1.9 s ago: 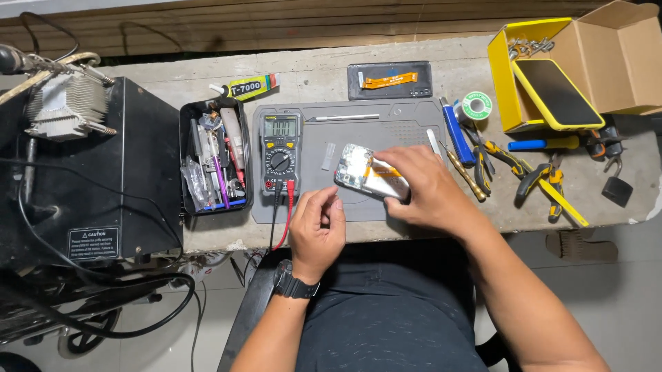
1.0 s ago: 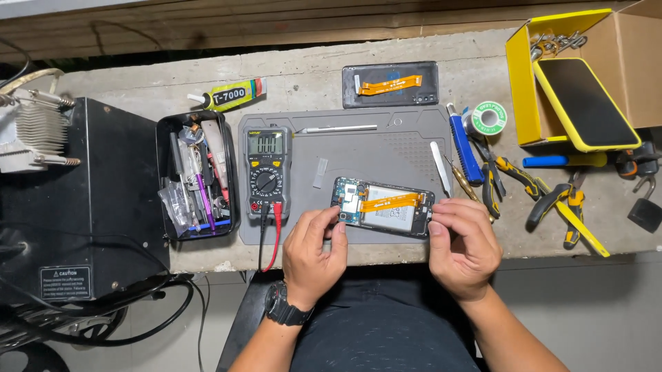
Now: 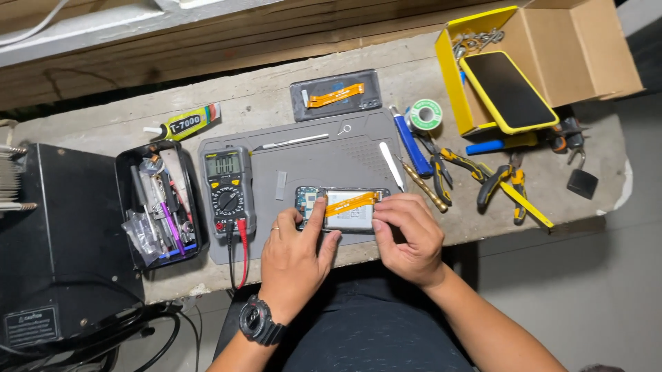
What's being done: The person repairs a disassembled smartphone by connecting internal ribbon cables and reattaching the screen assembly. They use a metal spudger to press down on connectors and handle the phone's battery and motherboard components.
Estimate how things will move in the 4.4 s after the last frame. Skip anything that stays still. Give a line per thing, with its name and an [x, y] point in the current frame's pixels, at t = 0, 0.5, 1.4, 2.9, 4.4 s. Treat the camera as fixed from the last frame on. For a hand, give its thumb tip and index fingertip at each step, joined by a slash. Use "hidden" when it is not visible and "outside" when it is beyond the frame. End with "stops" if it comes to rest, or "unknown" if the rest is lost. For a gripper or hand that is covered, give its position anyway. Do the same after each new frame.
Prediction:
metal tweezers: [391, 165] [391, 165] [391, 165] [389, 164] [410, 182]
left hand: [336, 234]/[320, 200] [332, 237]/[315, 207] [319, 233]/[309, 214] [318, 236]/[309, 217] [277, 199]/[278, 192]
right hand: [376, 217]/[375, 214] [375, 217]/[375, 214] [371, 216]/[371, 215] [400, 178]/[397, 167] [405, 183]/[411, 171]

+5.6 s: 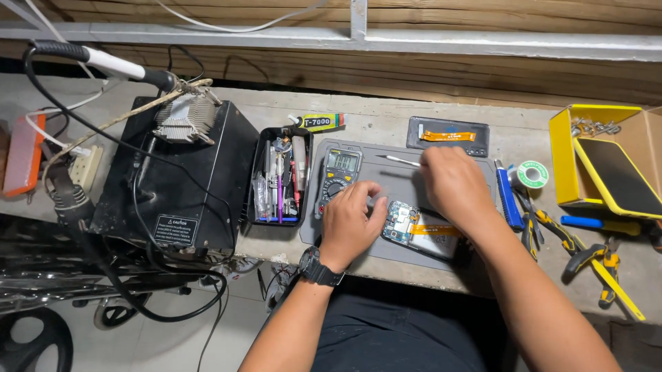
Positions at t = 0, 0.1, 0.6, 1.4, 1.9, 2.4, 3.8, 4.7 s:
silver craft knife: [405, 161] [416, 169] [423, 188] [413, 204] [364, 209] [280, 164] [295, 167] [295, 167]
clear plastic knife cap: [370, 202] [367, 200] [376, 193] [382, 204] [339, 217] hidden hidden hidden
left hand: [382, 200]/[377, 195] [380, 198]/[376, 192] [371, 195]/[376, 186] [381, 208]/[388, 198] [340, 219]/[343, 210] [281, 195]/[267, 184] [345, 195]/[333, 196] [466, 274]/[462, 275]
right hand: [425, 171]/[428, 168] [435, 178]/[434, 174] [451, 192]/[443, 187] [437, 208]/[426, 204] [390, 215]/[379, 204] [386, 227]/[382, 217] [350, 253]/[349, 238] [624, 279]/[622, 267]

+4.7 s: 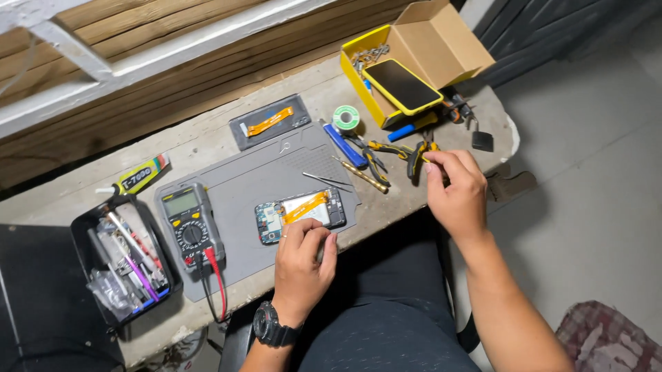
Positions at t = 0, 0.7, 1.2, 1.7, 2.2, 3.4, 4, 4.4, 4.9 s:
phone in yellow case: [402, 86] [398, 84] [407, 76] [276, 215] [200, 280] [243, 198] [230, 204] stops
digital multimeter: [191, 227] [191, 227] [191, 227] [191, 227] [191, 227] hidden [173, 204] [173, 210] [178, 234]
left hand: [331, 235]/[328, 238] [347, 243]/[343, 241] [331, 242]/[328, 242] [277, 274]/[246, 257] [224, 310]/[164, 275] [204, 210]/[184, 178] [198, 215]/[185, 188] [202, 211]/[185, 192] [247, 216]/[242, 205]
right hand: [432, 164]/[427, 156] [396, 111]/[414, 87] [412, 99]/[433, 81] [325, 225]/[314, 180] [244, 247]/[223, 220] [248, 184]/[249, 153] [239, 187]/[234, 171] [302, 113]/[291, 103] [294, 124]/[278, 106]

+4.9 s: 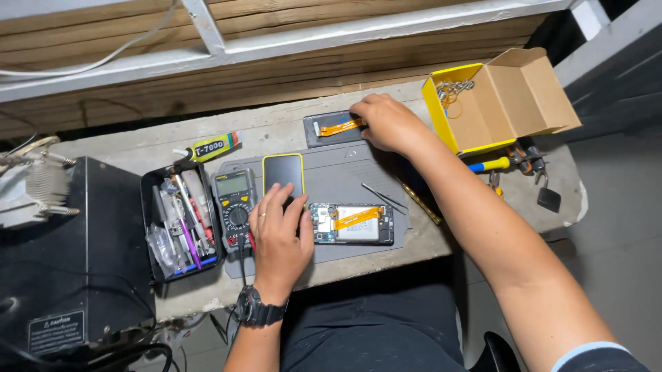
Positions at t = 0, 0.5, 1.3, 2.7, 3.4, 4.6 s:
disassembled smartphone: [351, 224] [351, 224] [351, 224] [357, 229] [355, 230] [306, 200]
phone back cover with orange ribbon cable: [340, 127] [343, 127] [345, 132] [392, 177] [395, 184] [367, 228]
left hand: [308, 211]/[305, 199] [308, 218]/[309, 204] [318, 221]/[317, 206] [350, 255]/[355, 213] [344, 258]/[349, 212] [298, 237]/[284, 177]
right hand: [366, 134]/[354, 113] [368, 139]/[353, 110] [365, 154]/[356, 107] [414, 204]/[407, 148] [415, 210]/[409, 156] [394, 244]/[375, 194]

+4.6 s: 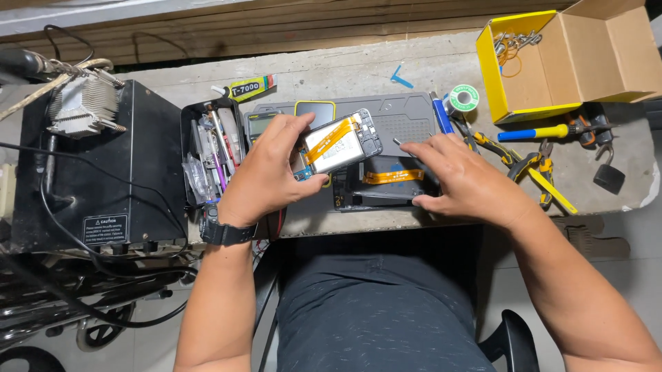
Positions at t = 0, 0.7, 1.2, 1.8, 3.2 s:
disassembled smartphone: [333, 146] [348, 157] [371, 164] [388, 151] [373, 186]
phone back cover with orange ribbon cable: [391, 178] [376, 188] [377, 190] [377, 190] hidden
left hand: [320, 179]/[312, 115] [332, 190]/[332, 129] [350, 191]/[359, 133] [351, 161]/[362, 151] [348, 216]/[357, 169]
right hand: [419, 202]/[406, 147] [403, 212]/[393, 167] [414, 155]/[407, 128] [423, 153]/[416, 139] [394, 208]/[388, 175]

